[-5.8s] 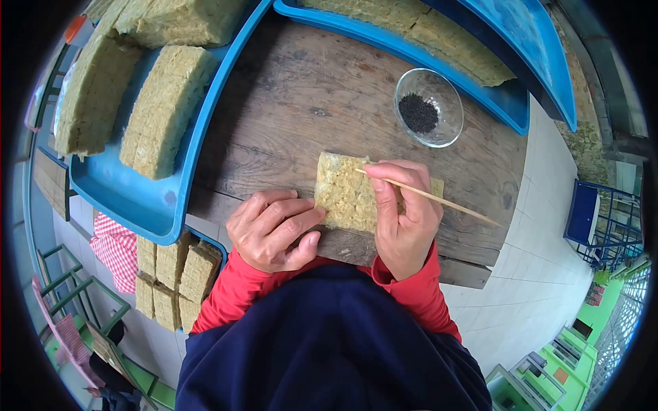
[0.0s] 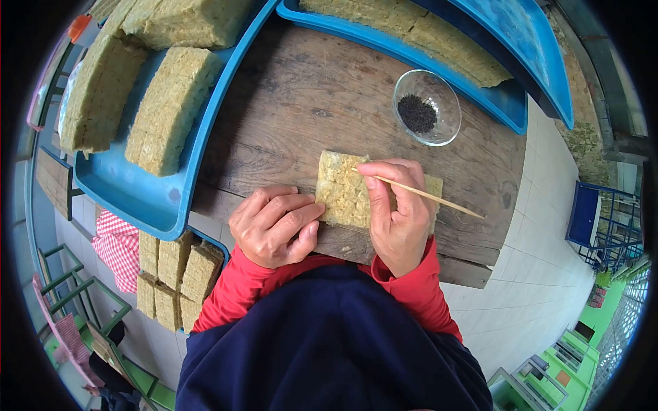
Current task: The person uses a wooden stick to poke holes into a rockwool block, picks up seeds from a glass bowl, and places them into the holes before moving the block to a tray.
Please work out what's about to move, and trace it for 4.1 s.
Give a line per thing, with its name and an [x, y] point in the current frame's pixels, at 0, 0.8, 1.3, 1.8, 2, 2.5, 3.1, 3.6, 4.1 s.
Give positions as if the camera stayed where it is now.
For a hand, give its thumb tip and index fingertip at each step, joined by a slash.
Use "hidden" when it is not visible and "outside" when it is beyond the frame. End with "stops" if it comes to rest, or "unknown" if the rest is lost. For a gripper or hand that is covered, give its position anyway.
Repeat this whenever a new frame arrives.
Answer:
wooden stick: [419, 192] [426, 191] [432, 189] [431, 189] [428, 187] [422, 186] [436, 183] [418, 181] [412, 182]
right hand: [368, 177]/[365, 166] [369, 175]/[365, 167] [374, 174]/[370, 166] [371, 175]/[367, 167] [374, 172]/[369, 164] [368, 172]/[362, 164] [378, 170]/[372, 164] [357, 172]/[351, 165] [354, 175]/[347, 168]

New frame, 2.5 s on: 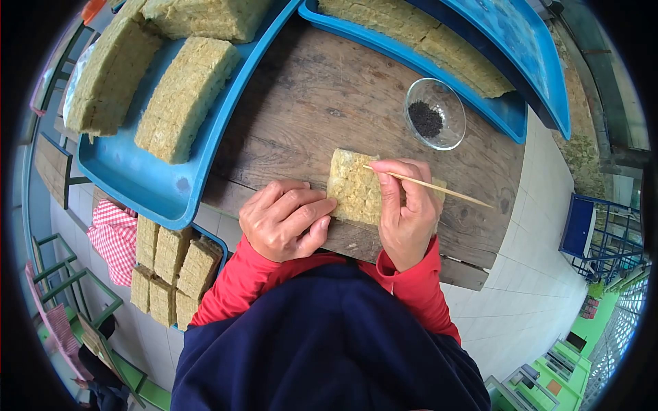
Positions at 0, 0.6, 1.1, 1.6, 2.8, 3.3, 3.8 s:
wooden stick: [430, 186] [443, 184] [426, 181] [421, 181] [455, 199] [447, 200] [487, 203]
right hand: [380, 171]/[375, 162] [388, 169]/[383, 163] [369, 170]/[365, 163] [366, 173]/[361, 166] [407, 187]/[405, 181] [400, 185]/[396, 181] [442, 189]/[440, 182]

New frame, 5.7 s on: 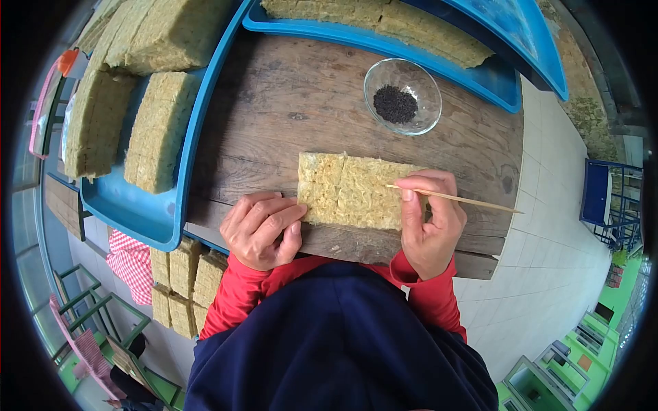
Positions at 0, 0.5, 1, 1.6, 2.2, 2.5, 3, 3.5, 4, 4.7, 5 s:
wooden stick: [455, 198] [445, 197] [502, 226] [476, 212] [478, 231] [469, 245] [497, 234] [453, 221] [407, 196] [433, 198] [429, 200]
left hand: [295, 216]/[298, 206] [294, 217]/[297, 207] [294, 216]/[297, 206] [282, 217]/[290, 208] [289, 218]/[286, 193] [319, 218]/[308, 178] [317, 206]/[309, 172] [305, 203]/[301, 186] [302, 202]/[301, 191] unknown
right hand: [402, 191]/[396, 183] [400, 189]/[395, 182] [463, 216]/[453, 205] [455, 234]/[488, 203] [464, 255]/[485, 223] [466, 268]/[463, 252] [501, 236]/[491, 224] [421, 206]/[418, 194] [361, 184]/[357, 172] [391, 185]/[386, 182] [385, 186]/[382, 183]

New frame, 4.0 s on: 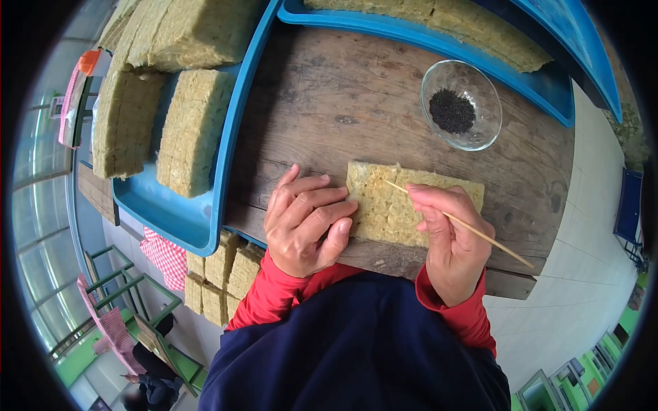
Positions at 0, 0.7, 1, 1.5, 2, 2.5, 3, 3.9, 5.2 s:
wooden stick: [462, 222] [487, 225] [483, 226] [496, 225] [491, 229] [490, 230] [492, 227] [497, 225] [511, 232]
right hand: [414, 204]/[411, 191] [445, 206]/[441, 203] [439, 207]/[436, 203] [458, 202]/[455, 197] [447, 204]/[449, 200] [451, 205]/[451, 199] [448, 202]/[450, 198] [457, 202]/[457, 196] [477, 212]/[474, 208]

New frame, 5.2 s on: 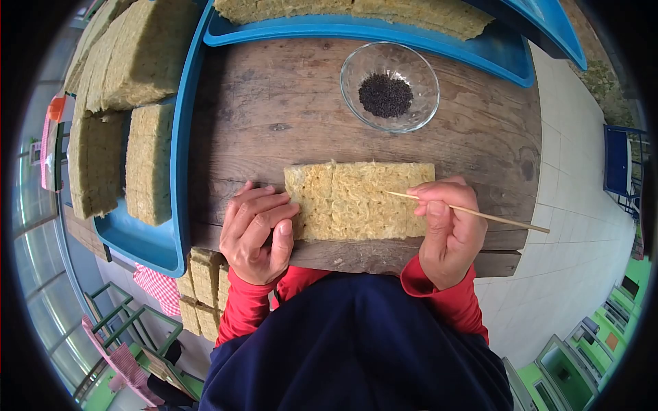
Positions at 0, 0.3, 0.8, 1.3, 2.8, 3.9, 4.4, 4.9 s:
wooden stick: [469, 211] [465, 213] [494, 210] [512, 193] [480, 188] [480, 188] hidden hidden
yellow rockwool block with poked holes: [361, 200] [361, 200] [361, 200] [361, 200] hidden outside outside outside
left hand: [291, 215]/[291, 205] [291, 216]/[291, 206] [287, 215]/[290, 205] [289, 213]/[290, 205] [250, 222]/[252, 215] [253, 221]/[254, 214] [256, 221]/[258, 213] [258, 219]/[254, 217]
right hand: [425, 195]/[419, 192] [421, 196]/[414, 194] [466, 196]/[458, 189] [488, 185]/[484, 166] unknown

